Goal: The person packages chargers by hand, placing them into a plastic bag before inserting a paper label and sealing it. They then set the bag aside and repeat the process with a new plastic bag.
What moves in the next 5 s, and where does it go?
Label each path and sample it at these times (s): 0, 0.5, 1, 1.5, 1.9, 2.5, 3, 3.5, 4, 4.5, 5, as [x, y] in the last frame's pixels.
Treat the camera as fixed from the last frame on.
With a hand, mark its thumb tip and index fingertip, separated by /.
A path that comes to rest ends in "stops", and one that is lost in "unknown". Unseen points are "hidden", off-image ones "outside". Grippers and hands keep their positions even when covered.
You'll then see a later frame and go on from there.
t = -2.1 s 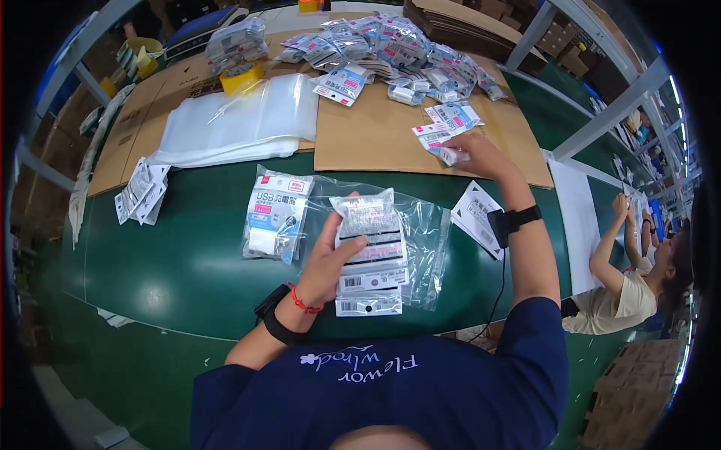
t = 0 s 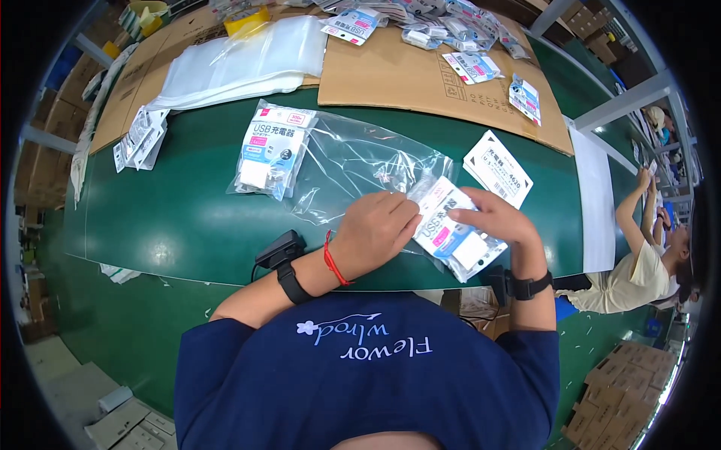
clear plastic bag: [344, 171] [338, 173] [329, 184] [336, 180] [335, 186] [343, 182] [347, 185] stops
bunch of packaged USB chargers: [456, 228] [435, 236] [400, 220] [351, 189] [326, 182] [316, 176] stops
bunch of packaged USB chargers: [524, 99] [524, 99] [524, 99] [524, 99] [524, 99] [524, 99] [508, 89] [486, 105] [309, 124] [315, 145] [399, 153]
left hand: [416, 218]/[410, 215] [418, 232]/[414, 225] [427, 270]/[425, 282] [429, 266]/[429, 284] [427, 280]/[425, 299] [366, 211]/[367, 169] [360, 214]/[360, 171] [365, 209]/[368, 162] [341, 164]/[332, 136] [310, 160]/[316, 148] [378, 156]/[375, 141]
right hand: [455, 215]/[449, 206] [424, 215]/[416, 202] [402, 201]/[388, 191] [376, 165]/[368, 164] [352, 193]/[346, 202] [436, 204]/[423, 207] [500, 103]/[518, 101] [490, 134]/[487, 121] [392, 96]/[367, 78] [447, 108]/[440, 79] [455, 141]/[433, 108]

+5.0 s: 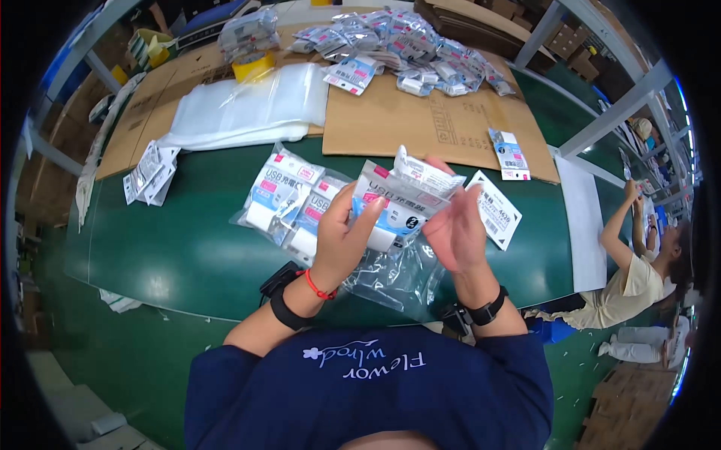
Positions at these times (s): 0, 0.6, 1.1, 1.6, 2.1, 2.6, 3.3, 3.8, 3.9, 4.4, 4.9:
clear plastic bag: [338, 231] [338, 231] [348, 235] [356, 236] [338, 231] [330, 232] [345, 234] [354, 237] stops
bunch of packaged USB chargers: [400, 205] [403, 225] [484, 218] [443, 279] [372, 241] [352, 236] [337, 216] stops
white printed paper label: [496, 210] [496, 210] [496, 210] [496, 210] [496, 210] [496, 210] [496, 210] [496, 210] [496, 210] [482, 205] [422, 197]
left hand: [381, 206]/[377, 192] [392, 217]/[391, 206] [413, 269]/[405, 258] [415, 270]/[414, 265] [419, 296]/[425, 286] [422, 299]/[430, 286] [354, 250]/[342, 214] [354, 241]/[353, 202] [353, 240]/[351, 202] [350, 234]/[348, 195] [385, 219]/[397, 199]
right hand: [447, 190]/[427, 160] [424, 202]/[425, 176] [496, 210]/[489, 200] [434, 263]/[424, 244] [384, 221]/[371, 210] [384, 237]/[377, 243] [456, 267]/[438, 264] [512, 221]/[514, 224] [504, 208]/[509, 207] [486, 221]/[487, 206] [460, 212]/[462, 184]

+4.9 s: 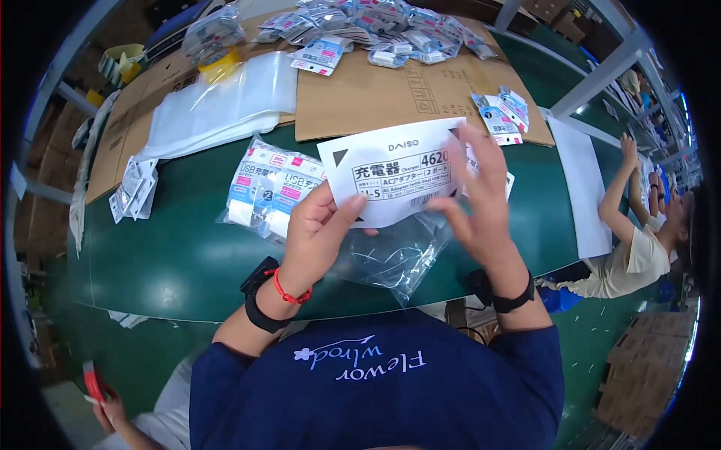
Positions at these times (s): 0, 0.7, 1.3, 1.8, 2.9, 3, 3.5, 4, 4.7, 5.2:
clear plastic bag: [338, 223] [338, 223] [325, 216] [330, 214] [348, 193] [350, 194] [357, 196] [357, 213] [362, 220] [358, 213]
white printed paper label: [397, 172] [470, 200] [396, 239] [382, 228] [318, 181] [319, 179] [321, 181] [316, 191] stops
left hand: [359, 201]/[371, 178] [297, 187]/[313, 172] [232, 206]/[236, 190] [240, 211]/[241, 198] [265, 172]/[267, 163] [267, 169]/[270, 160] [300, 182]/[290, 156] [347, 247]/[347, 206] [426, 303]/[428, 300] [433, 307]/[432, 301]
right hand: [443, 183]/[440, 153] [514, 215]/[519, 219] [433, 242]/[435, 244] [426, 232]/[426, 230] [374, 196]/[374, 197] [379, 192]/[378, 194] [383, 203]/[384, 203] [430, 280]/[429, 282] [451, 302]/[451, 296] [451, 306]/[454, 303]

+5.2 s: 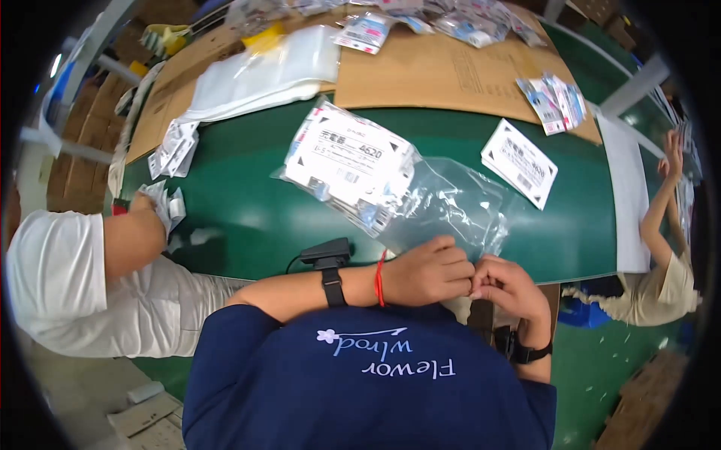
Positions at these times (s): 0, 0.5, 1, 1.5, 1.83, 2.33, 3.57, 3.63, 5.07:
clear plastic bag: [397, 186] [414, 194] [422, 204] [394, 191] [384, 194] [344, 202] [343, 153] [341, 151] [332, 153]
white printed paper label: [351, 156] [351, 156] [351, 156] [347, 154] [352, 157] [340, 163] [353, 140] [351, 143] hidden
thin adhesive backing strip: [492, 234] [600, 248] hidden hidden hidden hidden hidden hidden hidden
left hand: [458, 291]/[458, 284] [443, 291]/[448, 285] [440, 300]/[448, 289] [382, 249]/[386, 238] [375, 256]/[378, 250] [326, 250]/[320, 235] [284, 129]/[298, 123] [282, 125]/[297, 118] [287, 124]/[302, 126]
right hand: [478, 294]/[481, 291] [617, 286]/[614, 280] [524, 304]/[526, 301] [607, 211]/[617, 197] [454, 195]/[440, 171] [428, 226]/[398, 194] [393, 93]/[386, 107] [392, 89]/[386, 104] [329, 130]/[317, 106]

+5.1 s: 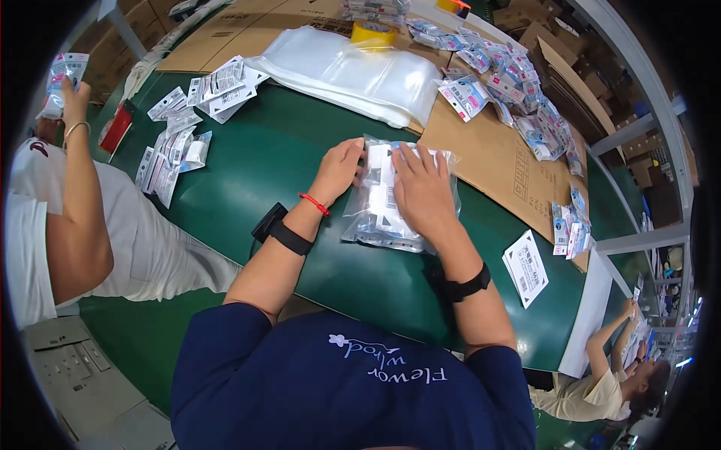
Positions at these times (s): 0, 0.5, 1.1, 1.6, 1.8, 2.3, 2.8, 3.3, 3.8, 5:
clear plastic bag: [400, 197] [412, 214] [354, 38] [299, 17] [308, 18] stops
white printed paper label: hidden [415, 212] [354, 29] hidden hidden hidden hidden hidden hidden hidden
clear plastic bag: hidden hidden hidden [360, 85] [360, 85] [363, 67] [382, 192] [382, 226] stops
bunch of packaged USB chargers: hidden [566, 230] [566, 230] [566, 230] [566, 230] [566, 230] [566, 230] [565, 231] [542, 219] [485, 195]
left hand: [362, 140]/[367, 147] [395, 185]/[391, 181] [330, 28]/[334, 29] [299, 22]/[276, 19] [338, 42]/[318, 24] [382, 25]/[382, 31] [453, 233]/[455, 221] [395, 227]/[410, 201] [415, 247]/[425, 213] [440, 220]/[455, 190]
right hand: [403, 173]/[405, 145] [460, 194]/[460, 179] [472, 197]/[462, 184] [470, 202]/[460, 189] unknown

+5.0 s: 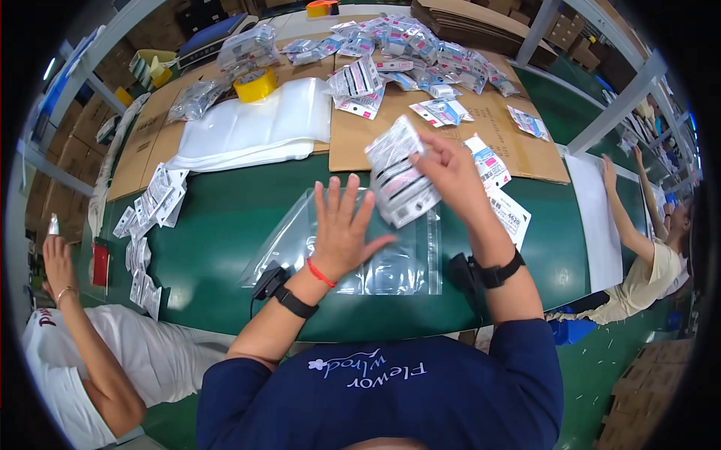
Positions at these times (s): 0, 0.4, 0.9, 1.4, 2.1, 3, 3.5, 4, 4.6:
bunch of packaged USB chargers: [402, 174] [341, 194] [388, 171] [388, 185] [368, 219] [362, 216] [478, 203] [463, 245] [400, 268]
left hand: [379, 218]/[370, 186] [337, 187]/[342, 176] [351, 191]/[368, 189] [380, 213]/[374, 188] [361, 201]/[352, 173] [360, 196]/[348, 162] [409, 245]/[398, 237] [404, 240]/[399, 237] [434, 281]/[435, 271]
right hand: [413, 157]/[411, 137] [397, 198]/[395, 181] [410, 195]/[407, 176] [404, 201]/[395, 189] [461, 145]/[482, 134] [381, 249]/[372, 214] [492, 191]/[483, 182] [464, 233]/[458, 221] [407, 260]/[393, 247]

